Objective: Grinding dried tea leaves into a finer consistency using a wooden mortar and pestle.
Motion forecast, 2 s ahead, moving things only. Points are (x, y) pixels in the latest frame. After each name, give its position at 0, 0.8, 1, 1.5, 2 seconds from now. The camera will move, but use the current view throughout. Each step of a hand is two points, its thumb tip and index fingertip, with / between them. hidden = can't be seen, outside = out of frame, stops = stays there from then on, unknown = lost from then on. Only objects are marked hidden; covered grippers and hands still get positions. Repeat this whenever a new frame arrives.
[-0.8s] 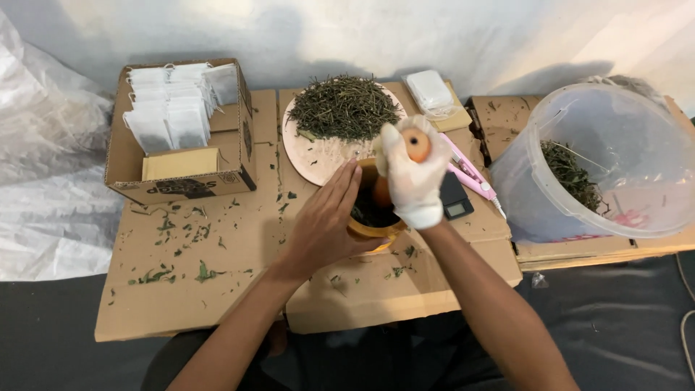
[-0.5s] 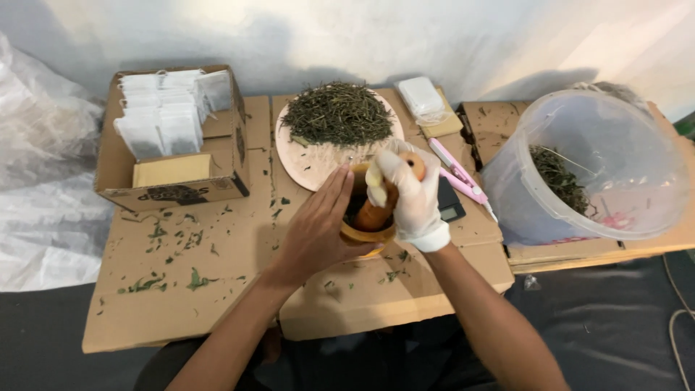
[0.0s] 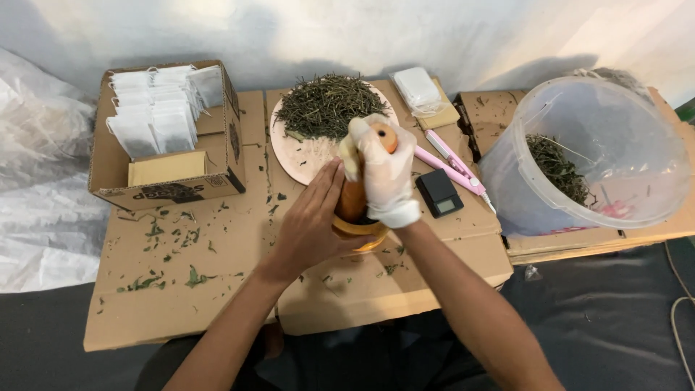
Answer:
wooden pestle: (364, 179) (376, 183) (376, 169) (354, 186) (392, 163)
left hand: (379, 239)/(346, 167) (378, 241)/(347, 172) (384, 238)/(347, 169) (379, 254)/(351, 164) (386, 245)/(341, 175)
right hand: (353, 125)/(347, 143) (344, 135)/(346, 153) (351, 117)/(352, 134) (322, 154)/(326, 168) (397, 96)/(385, 121)

